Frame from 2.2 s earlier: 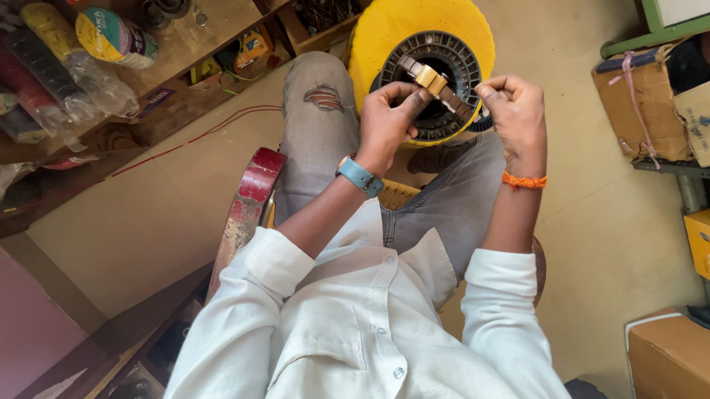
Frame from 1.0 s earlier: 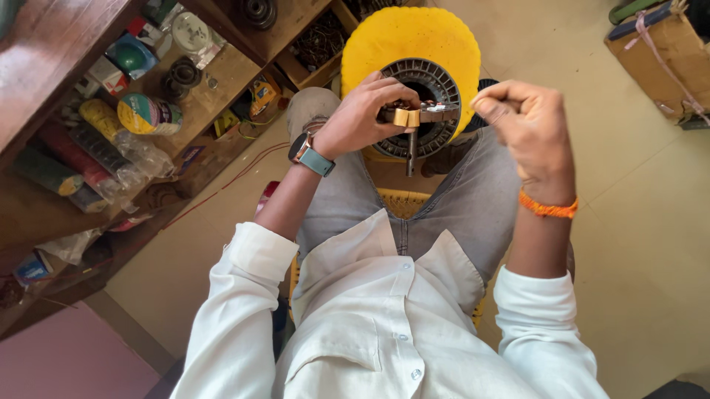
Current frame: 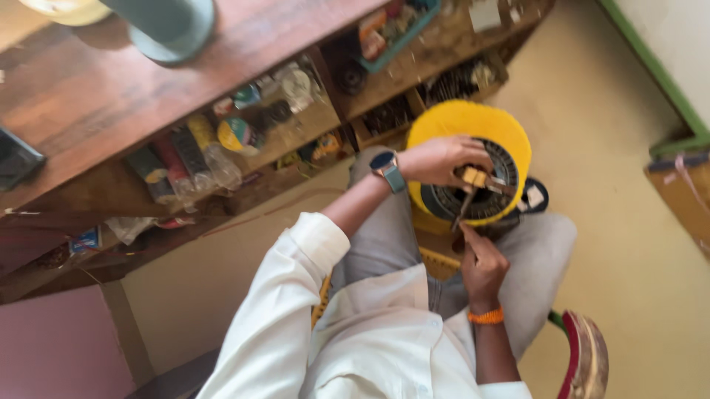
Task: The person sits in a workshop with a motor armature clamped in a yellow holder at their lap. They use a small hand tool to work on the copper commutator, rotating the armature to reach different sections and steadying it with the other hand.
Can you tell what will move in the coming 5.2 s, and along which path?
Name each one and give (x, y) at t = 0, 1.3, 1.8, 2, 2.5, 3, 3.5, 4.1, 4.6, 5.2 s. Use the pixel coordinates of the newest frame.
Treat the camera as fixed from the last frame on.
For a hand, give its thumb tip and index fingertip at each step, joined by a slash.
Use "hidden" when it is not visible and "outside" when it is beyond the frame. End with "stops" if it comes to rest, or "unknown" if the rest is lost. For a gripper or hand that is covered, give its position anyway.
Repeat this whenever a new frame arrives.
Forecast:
metal motor armature with shaft: (475, 177) (474, 179) (476, 179) (477, 176) (473, 177) (472, 182) (475, 183) (485, 192) (479, 177) (481, 174)
left hand: (469, 192)/(494, 168) (450, 192)/(456, 191) (469, 189)/(469, 188) (470, 188)/(467, 188) (468, 193)/(465, 166) (469, 192)/(482, 175) (471, 194)/(478, 177) (455, 241)/(467, 227) (467, 241)/(477, 221) (457, 185)/(464, 184)
right hand: (472, 240)/(464, 223) (477, 155)/(479, 156) (508, 161)/(508, 163) (518, 156)/(519, 159) (546, 174)/(546, 177) (570, 168)/(565, 178) (473, 216)/(474, 221) (467, 267)/(469, 268) (449, 252)/(459, 254) (481, 148)/(483, 148)

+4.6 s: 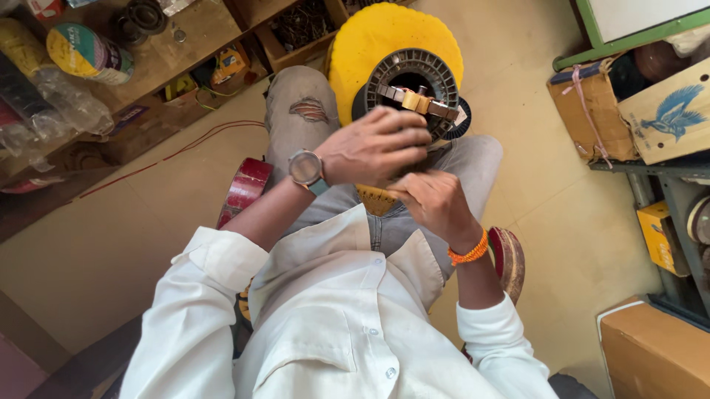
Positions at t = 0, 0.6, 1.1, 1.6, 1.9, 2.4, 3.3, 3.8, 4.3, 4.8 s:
metal motor armature with shaft: (416, 102) (418, 99) (419, 99) (430, 108) (411, 104) (412, 103) (412, 102) (421, 103) (415, 96) (416, 97)
left hand: (405, 174)/(415, 153) (393, 113)/(400, 110) (411, 115)/(412, 116) (427, 132)/(437, 108) (418, 118)/(428, 96) (414, 115)/(422, 87) (414, 116)/(425, 75) (400, 148)/(421, 120) (396, 122)/(401, 118) (404, 114)/(408, 111)
right hand: (388, 189)/(398, 189) (418, 67)/(422, 67) (449, 70)/(447, 69) (463, 81)/(464, 81) (479, 100)/(472, 103) (433, 120)/(429, 116) (422, 128)/(415, 123) (422, 172)/(414, 157) (424, 76)/(428, 78) (438, 80)/(436, 77)

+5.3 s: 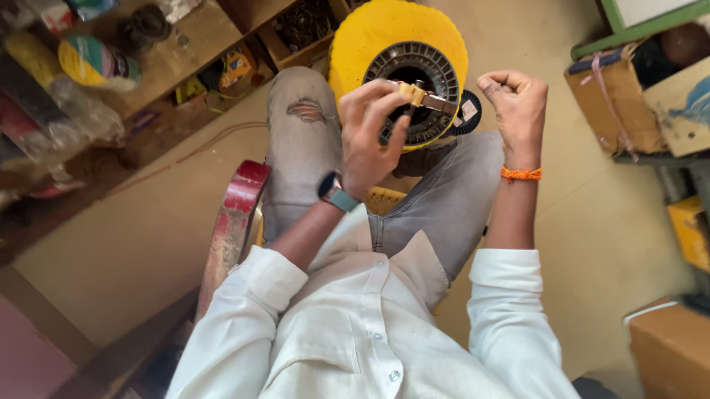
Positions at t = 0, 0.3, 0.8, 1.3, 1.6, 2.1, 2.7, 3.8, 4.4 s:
left hand: (404, 115)/(400, 98) (416, 111)/(427, 94) (416, 116)/(426, 92) (408, 112)/(424, 88) (406, 111)/(422, 87) (409, 110)/(422, 87) (393, 180)/(410, 161) (402, 109)/(396, 113) (422, 119)/(431, 97)
right hand: (481, 81)/(483, 80) (489, 93)/(486, 95) (421, 127)/(420, 126) (419, 151)/(420, 145) (390, 144)/(392, 140) (417, 161)/(413, 155) (402, 179)/(406, 176) (451, 86)/(448, 80) (495, 100)/(492, 98)

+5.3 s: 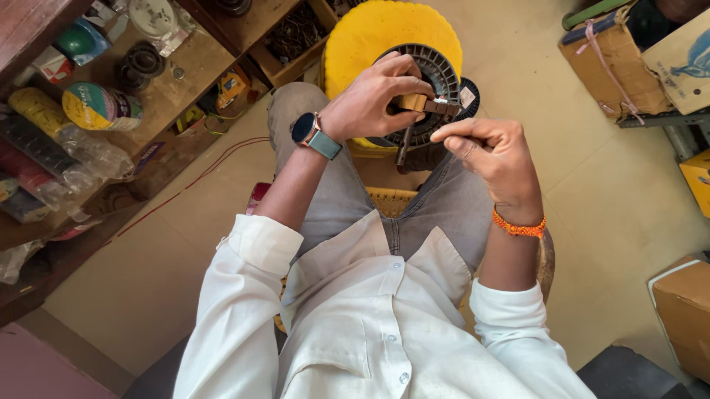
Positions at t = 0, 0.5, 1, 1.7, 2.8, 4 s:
left hand: (416, 117)/(429, 93) (415, 120)/(422, 93) (401, 109)/(421, 88) (398, 154)/(411, 142) (405, 107)/(405, 103) (409, 112)/(418, 90)
right hand: (445, 143)/(437, 139) (413, 164)/(404, 157) (420, 174)/(407, 164) (431, 187)/(428, 180) (446, 74)/(443, 71) (436, 115)/(430, 116)

